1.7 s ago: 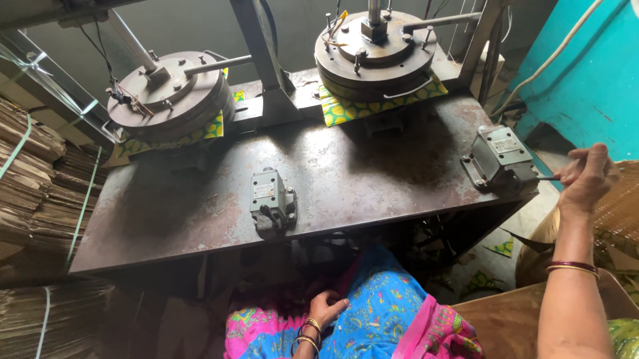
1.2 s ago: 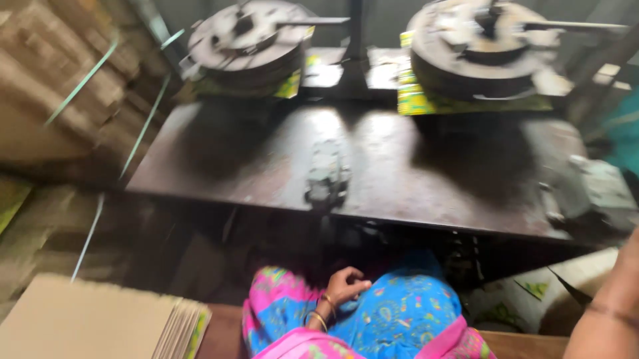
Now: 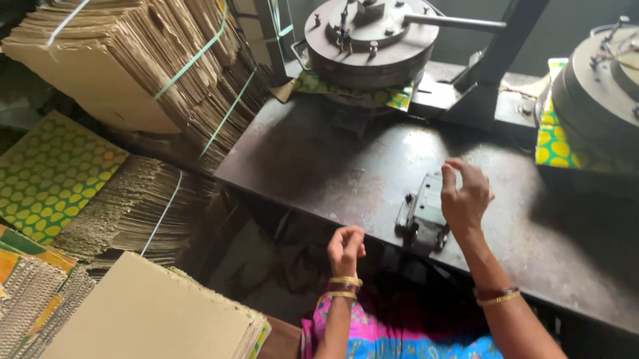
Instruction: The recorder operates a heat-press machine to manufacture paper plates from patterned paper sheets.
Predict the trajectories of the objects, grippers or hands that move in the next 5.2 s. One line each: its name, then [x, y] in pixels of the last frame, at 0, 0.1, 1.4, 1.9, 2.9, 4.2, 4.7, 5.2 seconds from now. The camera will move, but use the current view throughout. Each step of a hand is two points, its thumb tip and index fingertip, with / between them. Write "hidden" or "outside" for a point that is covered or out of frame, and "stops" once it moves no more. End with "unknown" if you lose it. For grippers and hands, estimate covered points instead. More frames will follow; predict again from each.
black-handled valve lever: [445, 225] [445, 227] [445, 226] [444, 226] hidden [407, 222] stops
green and yellow paper plate: [351, 97] [351, 97] [351, 97] [351, 97] [326, 204] outside hidden hidden
curved patterned paper offcut: hidden hidden [369, 100] [315, 166] hidden hidden hidden [325, 190]
left hand: [358, 231]/[358, 232] [356, 216]/[356, 216] [382, 93]/[387, 108] [325, 177]/[297, 171] [311, 307]/[316, 290] outside outside [437, 296]/[426, 276]
right hand: [446, 167]/[449, 163] [447, 168]/[449, 165] [436, 169]/[439, 168] [433, 173]/[437, 172] [438, 212]/[445, 201] outside unknown

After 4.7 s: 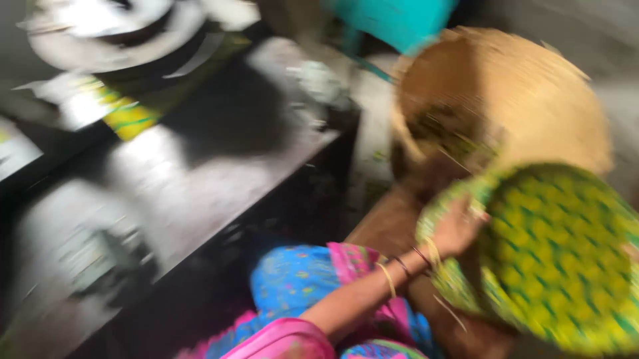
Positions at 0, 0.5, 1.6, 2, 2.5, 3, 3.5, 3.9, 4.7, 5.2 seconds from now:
curved patterned paper offcut: hidden outside outside [391, 134] hidden hidden hidden hidden hidden hidden
left hand: [484, 218]/[470, 198] [137, 354]/[118, 351] outside [170, 156]/[176, 151] [242, 219]/[238, 216] [154, 283]/[137, 289] outside outside outside outside

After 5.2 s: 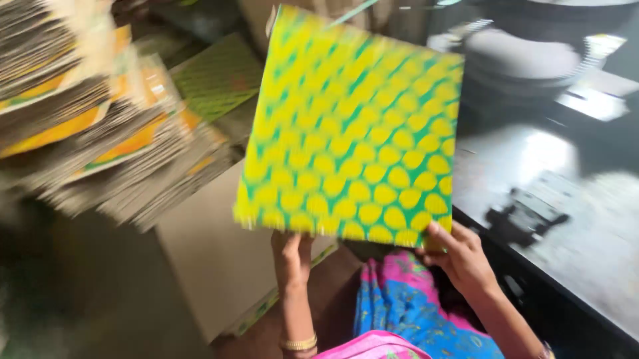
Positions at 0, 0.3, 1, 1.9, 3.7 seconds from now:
square leaf-patterned paper sheet: [354, 135] [381, 175] [507, 122] [515, 53] [527, 42]
square leaf-patterned paper sheet: [291, 251] [331, 261] [390, 173] [421, 162] hidden
left hand: [300, 226]/[285, 206] [279, 222]/[301, 207] [359, 183]/[361, 175] [360, 187]/[362, 181] unknown
right hand: [436, 221]/[425, 222] [481, 237]/[470, 229] [606, 167]/[596, 164] [569, 82]/[592, 82] [527, 200]/[512, 204]

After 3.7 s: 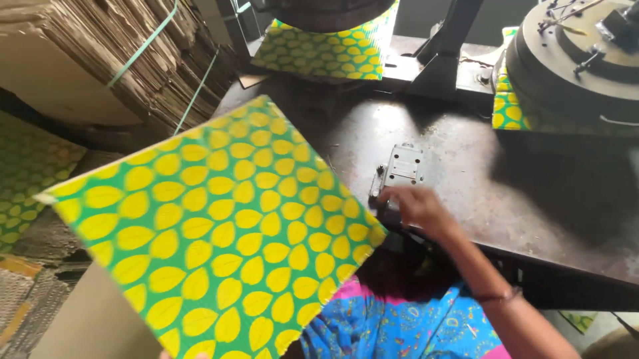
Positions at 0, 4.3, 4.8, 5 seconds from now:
square leaf-patterned paper sheet: hidden hidden [506, 269] [485, 263]
right hand: [394, 195]/[385, 201] [605, 249]/[591, 230] outside outside

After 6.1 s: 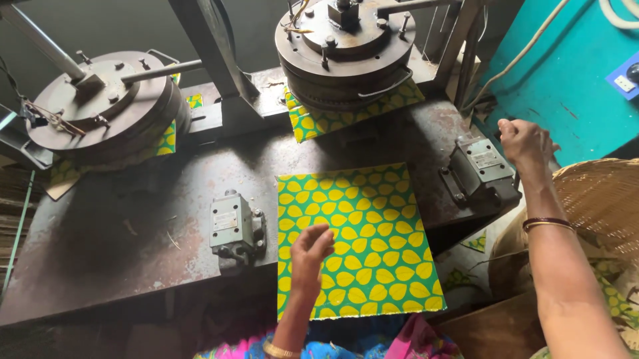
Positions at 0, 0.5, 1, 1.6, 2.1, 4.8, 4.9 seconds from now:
black-handled valve lever: [518, 172] hidden hidden [516, 178] hidden [537, 181] [537, 181]
curved patterned paper offcut: hidden hidden hidden [346, 124] [346, 124] [352, 288] [377, 317]
left hand: [328, 235]/[326, 227] [307, 213]/[313, 203] [317, 211]/[327, 205] [314, 176]/[309, 174] [301, 131]/[287, 142] [303, 278]/[300, 267] [328, 300]/[327, 286]
right hand: [501, 119]/[503, 130] [492, 134]/[493, 136] [478, 153]/[473, 146] [494, 129]/[503, 143] [515, 141]/[538, 138] [620, 358]/[603, 333] [477, 343]/[477, 287]

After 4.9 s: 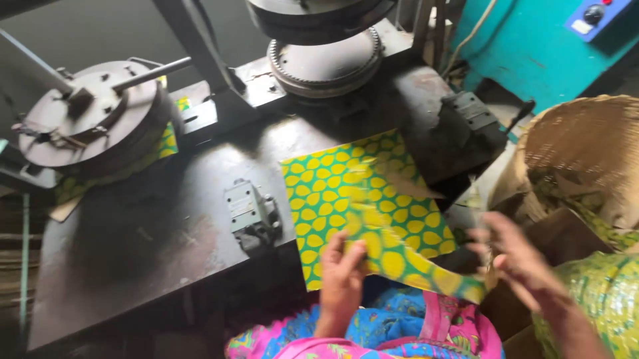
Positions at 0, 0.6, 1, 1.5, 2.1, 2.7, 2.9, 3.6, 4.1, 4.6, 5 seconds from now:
black-handled valve lever: [520, 114] [520, 114] [520, 114] [520, 114] [520, 114] [520, 114] [520, 114] [520, 114] [520, 114] [509, 123] [515, 118]
square leaf-patterned paper sheet: [359, 204] [359, 204] [365, 197] [352, 95] [338, 66] stops
left hand: [356, 245]/[352, 234] [355, 221]/[317, 202] [323, 254]/[320, 245] [308, 139]/[300, 134] [293, 95]/[281, 92] [289, 88]/[280, 92] [288, 92]/[281, 93] [288, 94]/[281, 94] [286, 104]/[276, 112] [369, 221]/[366, 219] [353, 283]/[348, 282]

